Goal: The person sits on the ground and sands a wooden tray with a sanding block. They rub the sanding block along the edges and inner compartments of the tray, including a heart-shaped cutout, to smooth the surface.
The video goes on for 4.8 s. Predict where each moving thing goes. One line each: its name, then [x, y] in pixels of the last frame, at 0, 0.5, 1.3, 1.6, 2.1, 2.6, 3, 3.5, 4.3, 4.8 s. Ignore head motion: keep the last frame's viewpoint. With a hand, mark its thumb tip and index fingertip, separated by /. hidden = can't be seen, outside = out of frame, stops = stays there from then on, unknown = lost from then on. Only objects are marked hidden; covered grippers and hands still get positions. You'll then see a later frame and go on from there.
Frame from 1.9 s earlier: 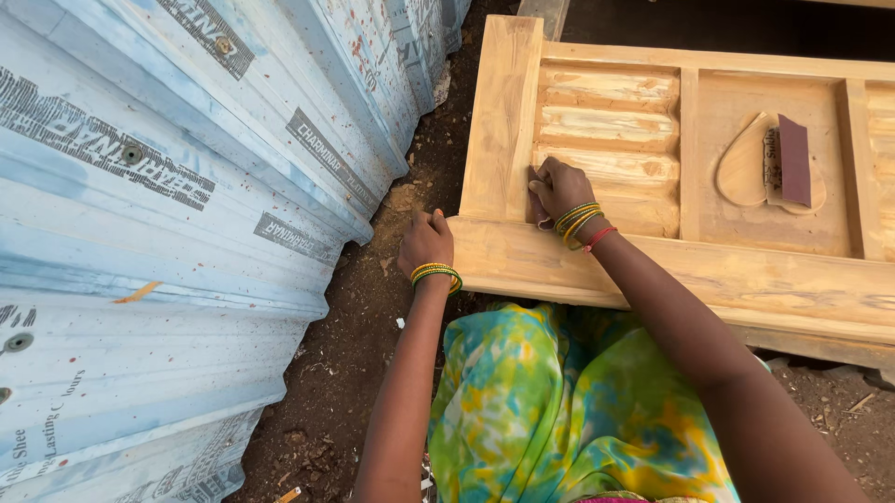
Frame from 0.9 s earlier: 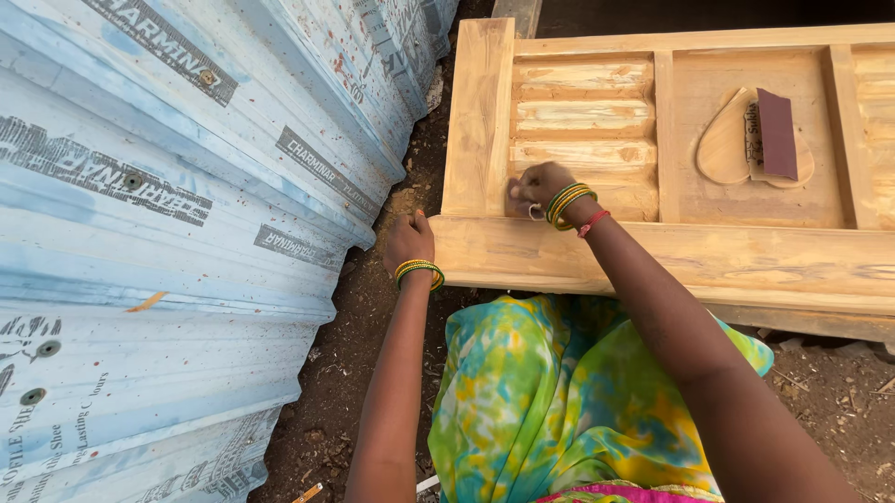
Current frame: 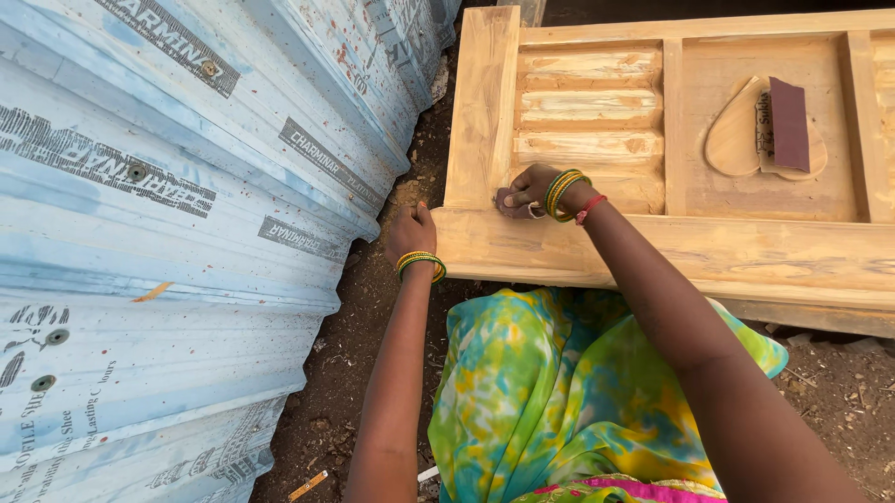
small folded maroon sandpaper piece: [510, 204] [531, 185] [519, 200] [517, 201] [515, 160] [523, 164] hidden hidden hidden hidden
right hand: [507, 201]/[521, 205] [535, 195]/[527, 190] [529, 203]/[517, 206] [528, 204]/[519, 205] [518, 165]/[516, 168] [534, 166]/[533, 168] [610, 169]/[627, 161] [598, 166]/[612, 159] [627, 167]/[638, 165] [610, 167]/[612, 167]

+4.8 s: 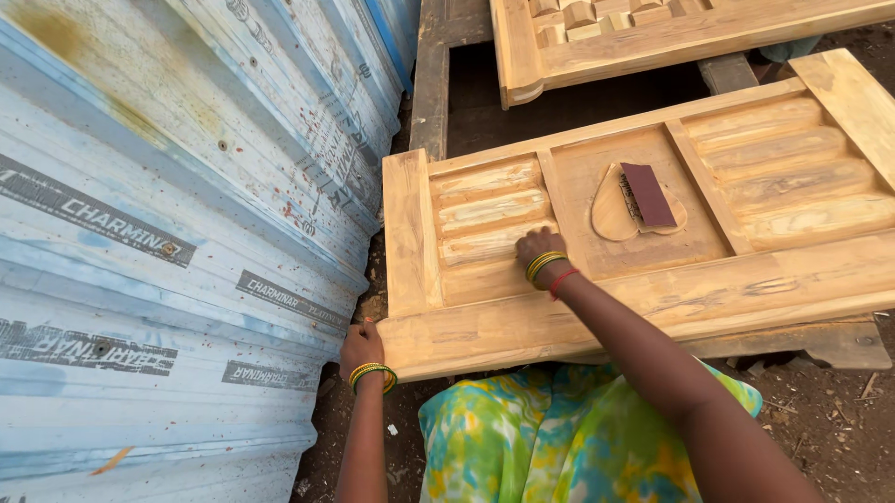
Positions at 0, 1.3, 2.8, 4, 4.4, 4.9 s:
right hand: [523, 250]/[526, 249] [551, 251]/[554, 252] [559, 242]/[561, 247] [554, 243]/[559, 244] [491, 259]/[495, 262] [542, 253]/[546, 251]

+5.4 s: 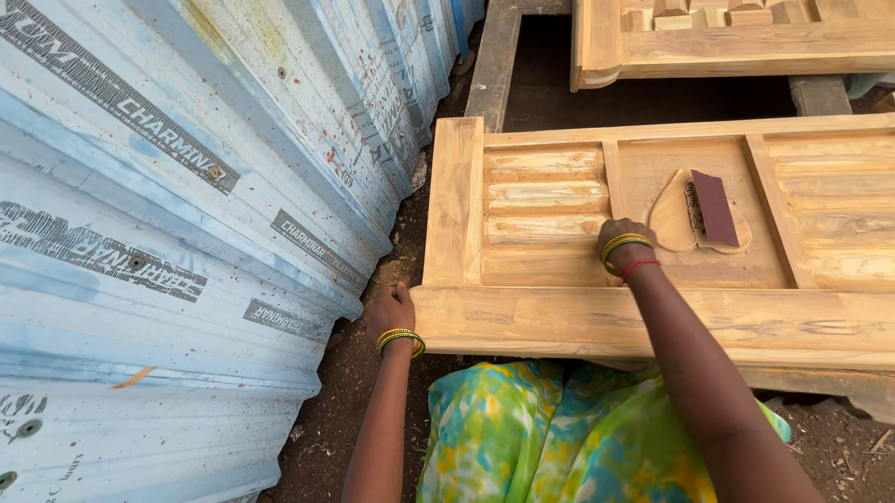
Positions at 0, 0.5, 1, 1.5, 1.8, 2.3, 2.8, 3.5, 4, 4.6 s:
small folded maroon sandpaper piece: hidden hidden hidden hidden hidden [487, 247] [486, 265] [479, 244] [498, 254] [490, 265]
right hand: [606, 241]/[607, 243] [558, 239]/[569, 241] [509, 244]/[514, 247] [586, 243]/[590, 244] [495, 246]/[497, 253] [487, 242]/[496, 240] [483, 254]/[490, 253] [480, 234]/[490, 229] [495, 236]/[506, 233] [487, 248]/[498, 241]

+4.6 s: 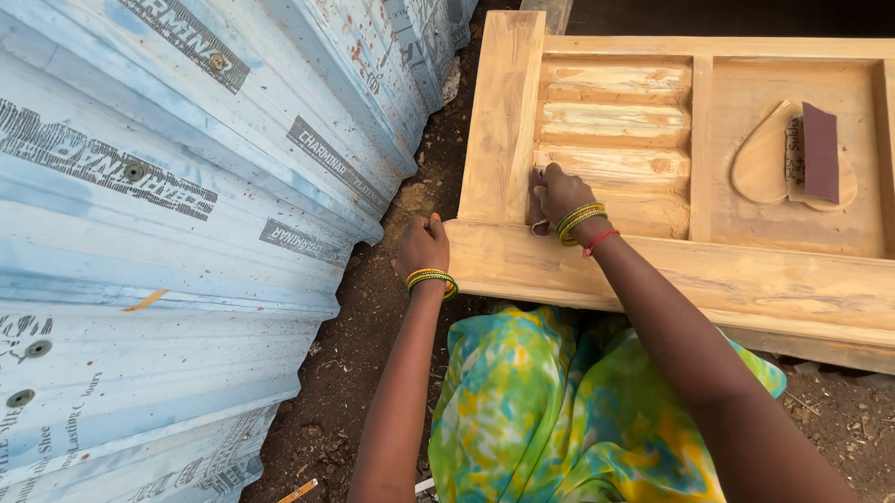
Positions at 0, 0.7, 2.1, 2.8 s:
small folded maroon sandpaper piece: [537, 204] [545, 160] stops
right hand: [537, 184]/[550, 177] [541, 141]/[552, 141] [544, 130]/[556, 128] [541, 141]/[553, 135]

